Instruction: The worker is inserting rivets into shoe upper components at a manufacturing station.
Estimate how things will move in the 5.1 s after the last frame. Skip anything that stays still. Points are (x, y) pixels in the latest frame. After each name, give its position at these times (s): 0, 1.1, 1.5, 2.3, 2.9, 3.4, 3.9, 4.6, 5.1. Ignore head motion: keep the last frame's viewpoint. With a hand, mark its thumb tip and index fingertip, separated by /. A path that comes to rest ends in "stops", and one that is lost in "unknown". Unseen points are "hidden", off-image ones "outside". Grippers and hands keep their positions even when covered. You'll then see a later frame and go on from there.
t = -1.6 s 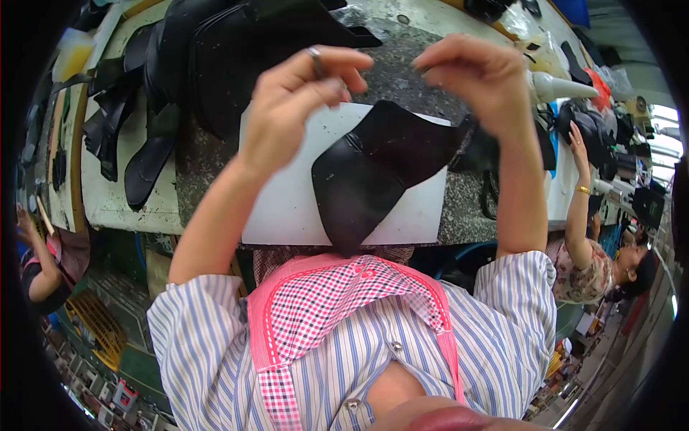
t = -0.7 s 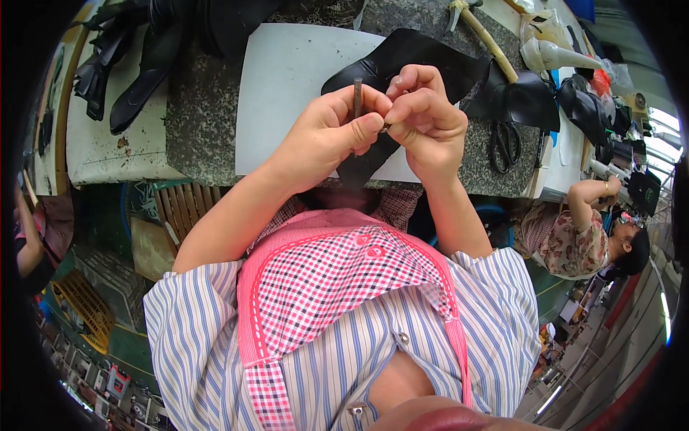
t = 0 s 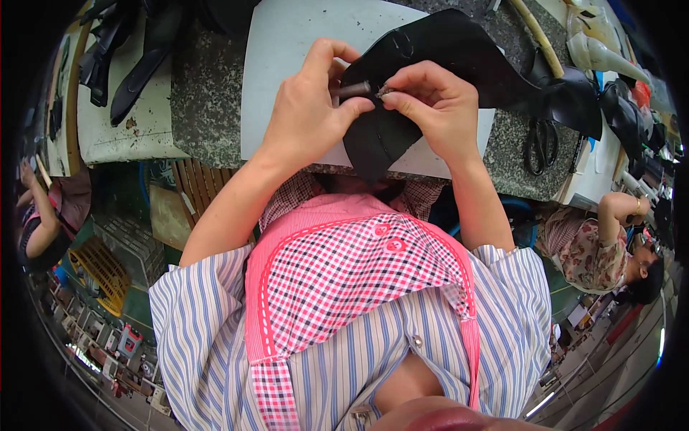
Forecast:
metal punch rod: (351, 91) (352, 109) (335, 124) (361, 144) (371, 115) hidden hidden hidden (362, 95)
black leather shoe upper: (415, 70) (399, 129) (407, 109) (418, 115) (425, 116) outside stops
black leather shoe upper: outside outside outside outside outside outside outside (403, 82) (414, 73)
small metal rivet: (382, 94) (384, 111) hidden hidden hidden hidden hidden hidden hidden
left hand: (372, 108)/(354, 52) (369, 123)/(382, 103) (369, 107)/(372, 98) (386, 107)/(392, 111) (411, 107)/(407, 93) outside unknown
right hand: (390, 99)/(388, 85) (395, 124)/(397, 95) (392, 106)/(413, 96) (419, 126)/(439, 118) (446, 108)/(463, 95) outside outside (429, 13)/outside outside

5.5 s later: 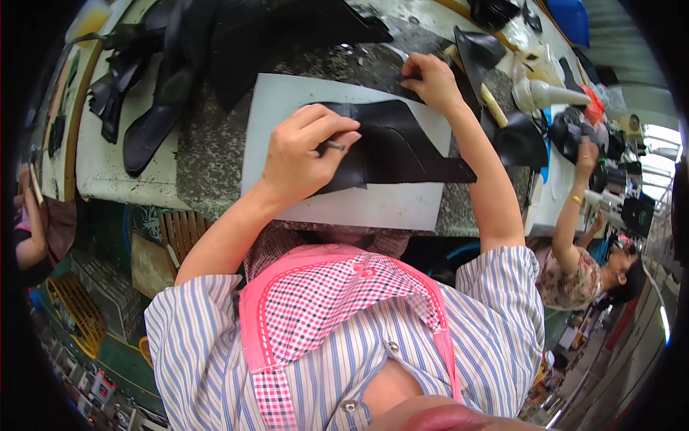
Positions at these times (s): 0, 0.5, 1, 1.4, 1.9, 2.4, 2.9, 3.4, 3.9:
metal punch rod: (335, 147) (328, 133) (327, 161) (337, 167) (343, 164) (322, 179) (297, 125) (283, 142) (284, 148)
black leather shoe upper: (382, 145) (382, 145) (382, 145) (382, 145) (382, 145) (382, 145) (382, 145) (349, 151) (347, 158)
small metal rivet: hidden (382, 121) (376, 152) (383, 173) (379, 191) (360, 202) (338, 140) (352, 145) (340, 149)
left hand: (354, 139)/(355, 129) (378, 145)/(378, 132) (373, 179)/(374, 164) (383, 184)/(377, 174) (378, 179)/(375, 187) (357, 199)/(363, 189) (312, 149)/(303, 111) (327, 143)/(328, 131) (326, 150)/(330, 141)
right hand: (408, 81)/(412, 72) (396, 140)/(390, 131) (380, 167)/(378, 155) (388, 179)/(389, 167) (381, 195)/(388, 184) (357, 204)/(365, 196) (350, 143)/(336, 129) (358, 142)/(353, 129) (347, 155)/(349, 142)

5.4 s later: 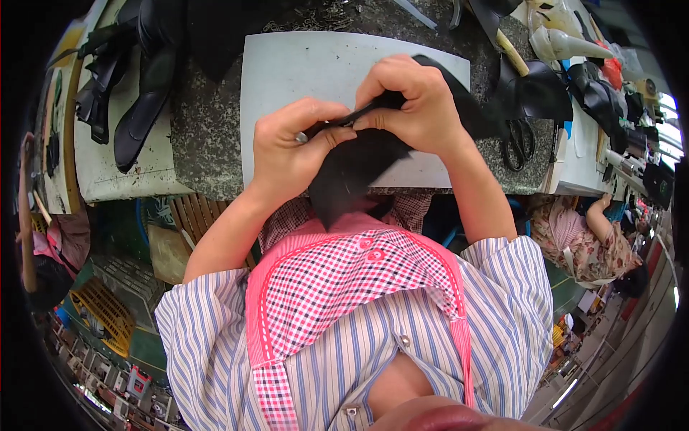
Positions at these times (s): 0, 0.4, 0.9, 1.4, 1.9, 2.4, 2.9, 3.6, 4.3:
metal punch rod: (305, 137) (335, 173) (316, 133) (248, 15) (191, 5) hidden hidden (315, 6) (318, 56)
black leather shoe upper: (371, 140) (359, 123) (384, 128) (539, 11) outside outside stops
small metal rivet: (352, 125) (350, 107) hidden hidden hidden hidden hidden hidden hidden
small metal rivet: hidden hidden hidden hidden hidden hidden hidden (424, 0) (375, 67)
left hand: (344, 134)/(346, 117) (334, 129)/(340, 119) (354, 125)/(350, 122) outside outside outside outside (332, 9)/outside (369, 71)/(369, 67)
right hand: (367, 128)/(366, 104) (370, 116)/(381, 110) (387, 140)/(406, 127) (539, 0)/outside outside outside (382, 21)/(380, 12) (428, 6)/(428, 2) (379, 71)/(381, 59)

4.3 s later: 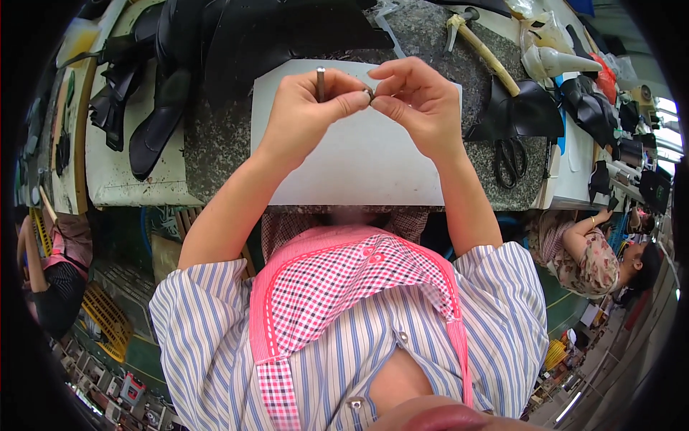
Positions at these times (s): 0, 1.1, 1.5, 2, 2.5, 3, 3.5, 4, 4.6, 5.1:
metal punch rod: (321, 85) (346, 116) (324, 106) (246, 21) (232, 56) (258, 79) (291, 100) (301, 120) (287, 156) (269, 146)
black leather shoe upper: (285, 32) (285, 32) (285, 32) (293, 19) (320, 26) (337, 54) (355, 77) (352, 110) (326, 109) (304, 92)
small metal rivet: (370, 95) (383, 132) (380, 114) (353, 86) (316, 61) (335, 74) (358, 91) (359, 102) hidden hidden
left hand: (366, 99)/(366, 95) (378, 128)/(384, 119) (374, 117)/(379, 104) (271, 30)/outside (288, 47)/(287, 37) (324, 76)/(322, 64) (349, 97)/(346, 80) (350, 110)/(346, 98) (310, 120)/(306, 104) (296, 118)/(293, 100)
right hand: (374, 99)/(376, 88) (376, 138)/(387, 128) (380, 128)/(385, 116) (364, 89)/(367, 82) (322, 71)/(329, 53) (338, 83)/(349, 72) (360, 78)/(372, 36) (367, 106)/(382, 90) (339, 122)/(341, 108) (322, 117)/(317, 102)

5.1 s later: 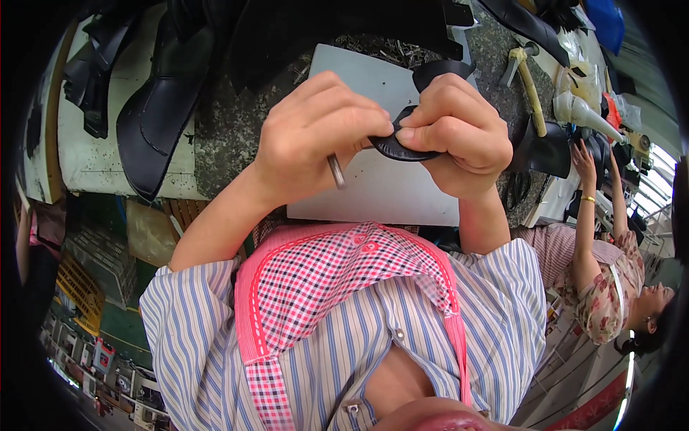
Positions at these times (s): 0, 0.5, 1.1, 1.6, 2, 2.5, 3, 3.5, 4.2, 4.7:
metal punch rod: (336, 171) (319, 146) (351, 166) (351, 172) (394, 202) (396, 163) hidden hidden hidden (423, 122)
black leather shoe upper: (409, 131) (403, 110) (430, 122) (422, 164) (444, 169) (449, 166) (553, 29) outside stops
black leather shoe upper: outside outside outside outside outside outside outside outside (406, 158) (433, 190)
small metal rivet: hidden (393, 130) (418, 151) hidden hidden hidden hidden hidden hidden hidden
left hand: (370, 141)/(382, 127) (385, 134)/(377, 119) (416, 156)/(410, 133) (383, 146)/(396, 142) (413, 155)/(432, 171) (433, 158)/(425, 155) outside outside (405, 102)/(392, 90) (454, 135)/(454, 130)
right hand: (402, 150)/(411, 139) (398, 137)/(416, 129) (426, 152)/(438, 147) (421, 161)/(439, 150) (437, 178)/(455, 177) (446, 180)/(469, 174) (571, 25)/(585, 26) (449, 27)/(458, 9) (439, 49)/(445, 43) (475, 135)/(484, 132)

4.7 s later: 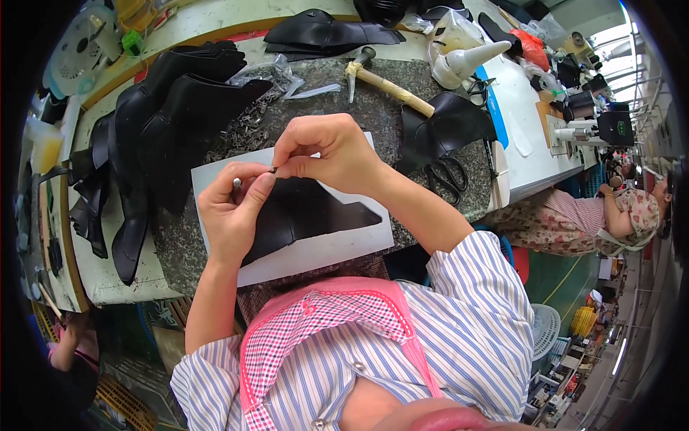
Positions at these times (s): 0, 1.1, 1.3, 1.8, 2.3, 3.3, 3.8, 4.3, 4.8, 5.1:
metal punch rod: (237, 187) hidden hidden hidden hidden (248, 203) (248, 224) (200, 213) (230, 226) (252, 221)
black leather shoe upper: (296, 213) (296, 213) (296, 213) (296, 213) (296, 213) (307, 202) (311, 208) (294, 202) (320, 202) (341, 211)
small metal rivet: (273, 170) (240, 179) hidden hidden hidden (291, 190) (287, 203) hidden hidden hidden
left hand: (272, 180)/(267, 177) (225, 185)/(233, 148) (231, 168)/(233, 133) (153, 167)/(156, 139) (194, 181)/(199, 157) (289, 203)/(283, 190) (286, 211)/(278, 198) (227, 195)/(227, 182) (246, 194)/(238, 187) (275, 205)/(262, 205)
right hand: (284, 170)/(281, 163) (236, 181)/(231, 169) (242, 160)/(235, 155) (253, 209)/(254, 209) (253, 239)/(266, 229) (296, 193)/(296, 184) (294, 202)/(296, 198) (256, 203)/(256, 187) (289, 213)/(303, 198) (306, 224)/(322, 217)

